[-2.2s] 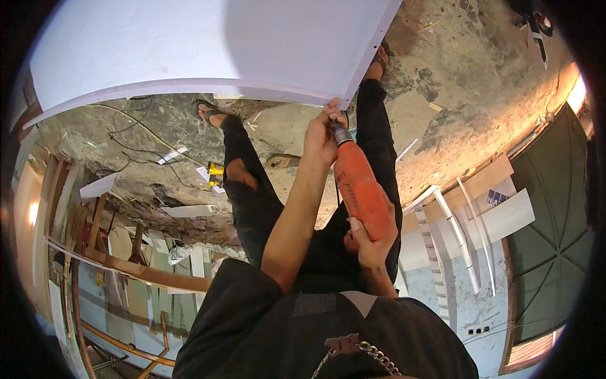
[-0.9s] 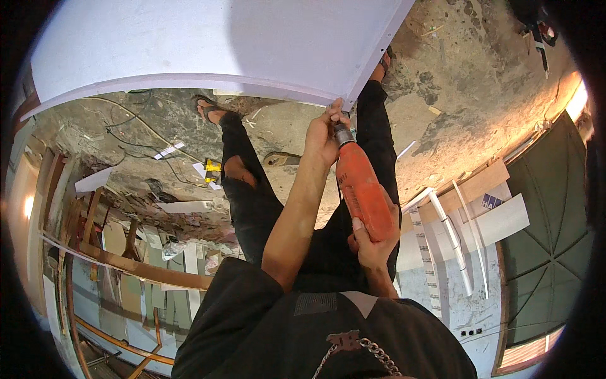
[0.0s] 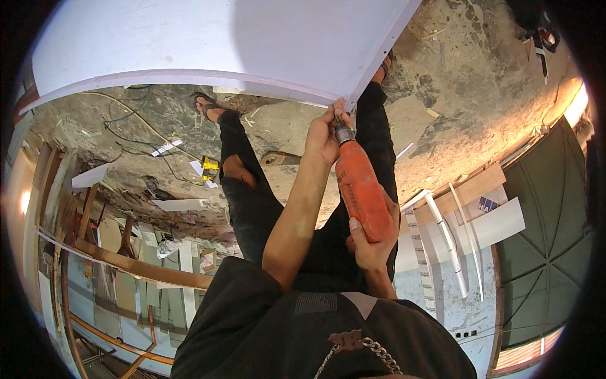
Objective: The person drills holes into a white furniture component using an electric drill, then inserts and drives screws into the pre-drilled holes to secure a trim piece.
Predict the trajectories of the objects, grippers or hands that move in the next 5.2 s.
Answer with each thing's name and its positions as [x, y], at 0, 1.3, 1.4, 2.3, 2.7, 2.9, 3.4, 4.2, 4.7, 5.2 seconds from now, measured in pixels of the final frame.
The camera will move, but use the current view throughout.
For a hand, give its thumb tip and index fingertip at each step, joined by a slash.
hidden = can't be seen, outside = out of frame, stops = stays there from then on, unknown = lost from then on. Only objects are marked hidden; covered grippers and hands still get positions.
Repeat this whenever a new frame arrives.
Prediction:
orange electric drill: [361, 188] [371, 185] stops
right hand: [350, 221]/[379, 191] [365, 215]/[389, 187] stops

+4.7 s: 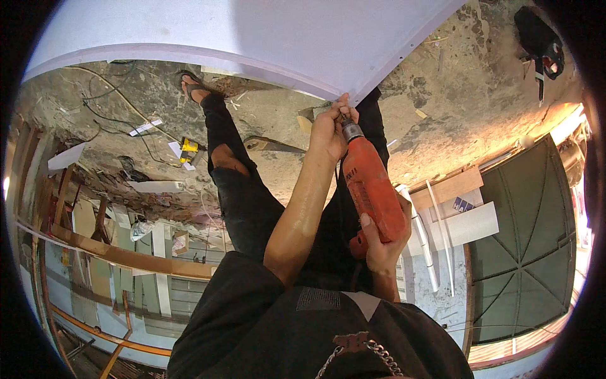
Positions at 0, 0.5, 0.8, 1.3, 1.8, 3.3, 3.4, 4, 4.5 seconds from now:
orange electric drill: [371, 187] [373, 186] [373, 187] [374, 186] [373, 178] [340, 237] [339, 227] [339, 231] [332, 255]
blue screw: hidden hidden hidden [342, 110] hidden [224, 183] [208, 194] [218, 231] [206, 258]
left hand: [338, 104]/[347, 97] [337, 102]/[348, 96] [338, 103]/[348, 96] [335, 102]/[347, 97] [334, 100]/[344, 96] [209, 178]/[212, 171] [198, 195]/[191, 188] [184, 225]/[184, 195] [171, 245]/[171, 238]
right hand: [363, 218]/[389, 191] [366, 218]/[388, 193] [365, 217]/[388, 193] [367, 216]/[388, 194] [367, 208]/[385, 189] [335, 300]/[348, 315] [347, 294]/[361, 308] [359, 259]/[375, 263] [342, 263]/[363, 247]

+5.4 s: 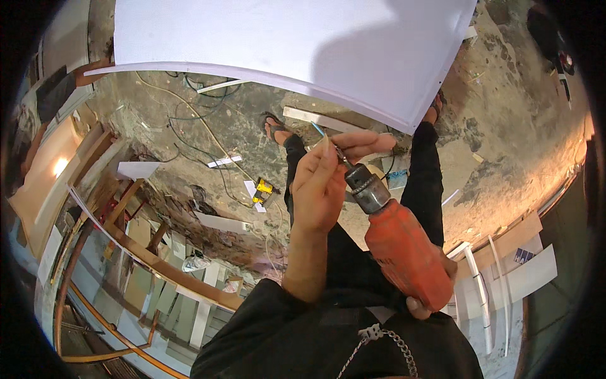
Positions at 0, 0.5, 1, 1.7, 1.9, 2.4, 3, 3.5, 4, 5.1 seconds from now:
orange electric drill: [403, 249] [408, 241] [406, 248] [431, 241] [430, 240] [430, 235] [427, 227] [427, 223] [425, 221] [423, 202]
blue screw: [320, 131] [333, 131] [334, 141] [388, 141] [388, 138] [394, 137] [400, 143] [398, 138] [398, 141] [398, 135]
left hand: [324, 138]/[366, 141] [319, 135]/[375, 128] [332, 133]/[343, 122] [394, 122]/[392, 132] [392, 126]/[385, 133] [392, 129]/[395, 122] [390, 125]/[397, 122] [386, 125]/[398, 120] [387, 134]/[399, 131] [392, 132]/[404, 131]
right hand: [408, 294]/[429, 262] [409, 292]/[430, 253] [408, 293]/[430, 251] [425, 283]/[446, 247] [426, 282]/[448, 248] [423, 275]/[443, 244] [423, 261]/[443, 236] [425, 254]/[441, 232] [423, 248]/[437, 229] [415, 227]/[439, 207]

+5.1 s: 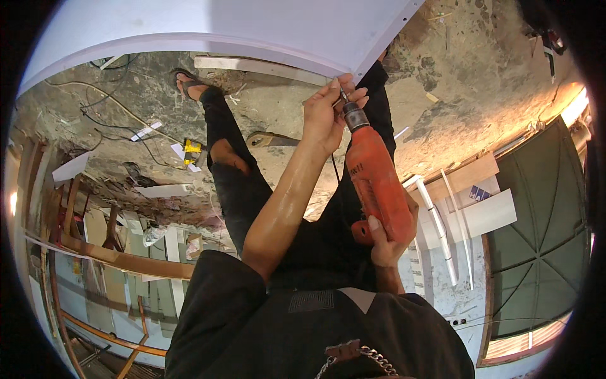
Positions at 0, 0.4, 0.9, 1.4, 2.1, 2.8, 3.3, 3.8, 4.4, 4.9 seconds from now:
orange electric drill: [378, 182] [378, 180] [379, 179] [379, 180] [378, 182] [381, 180] [382, 179] [383, 177] [380, 173] [379, 169]
left hand: [332, 81]/[348, 79] [332, 83]/[347, 76] [334, 81]/[344, 72] [337, 82]/[349, 72] [341, 83]/[350, 74] [342, 81]/[350, 73] [341, 81]/[350, 73] [342, 82]/[351, 74] [335, 82]/[350, 77] [318, 72]/[328, 60]
right hand: [368, 219]/[399, 188] [367, 219]/[398, 186] [371, 221]/[398, 189] [370, 221]/[398, 189] [370, 222]/[398, 191] [377, 219]/[400, 193] [379, 218]/[402, 193] [379, 215]/[403, 189] [374, 209]/[403, 180] [370, 206]/[401, 177]

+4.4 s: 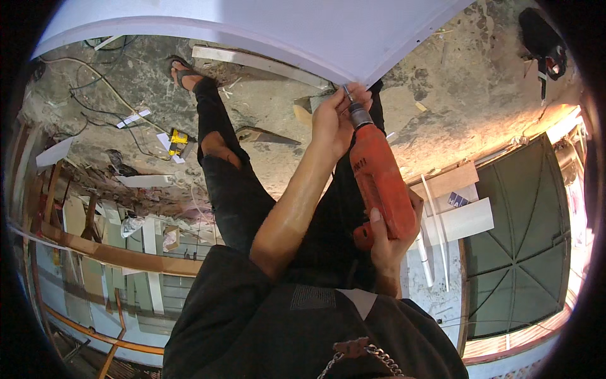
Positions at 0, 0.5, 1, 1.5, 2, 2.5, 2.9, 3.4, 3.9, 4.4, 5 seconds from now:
orange electric drill: [380, 179] [379, 175] [379, 178] [378, 178] [378, 177] [380, 177] [381, 174] [381, 171] [380, 168] [379, 164] [375, 164]
left hand: [341, 88]/[356, 84] [327, 76]/[339, 67] [326, 70]/[338, 69] [323, 73]/[338, 71] [325, 72]/[337, 71] stops
right hand: [373, 211]/[400, 187] [370, 208]/[399, 184] [365, 211]/[395, 187] [367, 208]/[396, 185] [366, 207]/[395, 184] [370, 206]/[399, 183] [372, 204]/[400, 181] [372, 200]/[399, 180] [372, 195]/[396, 177] [367, 193]/[394, 175] [364, 192]/[392, 173]

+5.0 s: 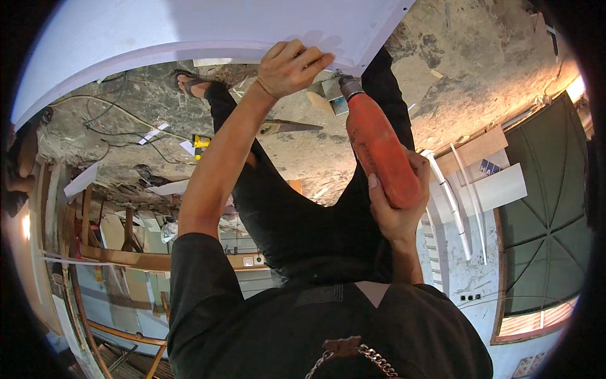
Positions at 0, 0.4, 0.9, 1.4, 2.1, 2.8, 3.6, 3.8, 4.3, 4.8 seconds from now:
orange electric drill: [380, 148] [379, 148] [377, 150] [378, 148] [377, 147] [380, 152] [441, 155] [406, 208] [230, 200] [213, 196]
cardboard box of blue screws: [332, 96] [332, 96] [332, 96] [332, 96] [332, 96] [332, 96] [321, 106] [248, 87] [136, 85] [137, 87]
left hand: [319, 60]/[328, 57] [318, 60]/[328, 57] [315, 61]/[331, 58] [317, 59]/[332, 57] [320, 58]/[332, 56] [326, 82]/[332, 74] [308, 110]/[307, 108] [243, 103]/[241, 103] [148, 95]/[149, 99] [141, 79]/[138, 79]
right hand: [371, 179]/[399, 156] [371, 179]/[398, 154] [369, 179]/[397, 154] [367, 180]/[396, 154] [367, 177]/[395, 153] [385, 167]/[398, 145] [447, 190]/[441, 168] [395, 235]/[405, 210] [220, 246]/[248, 215] [201, 230]/[233, 204]

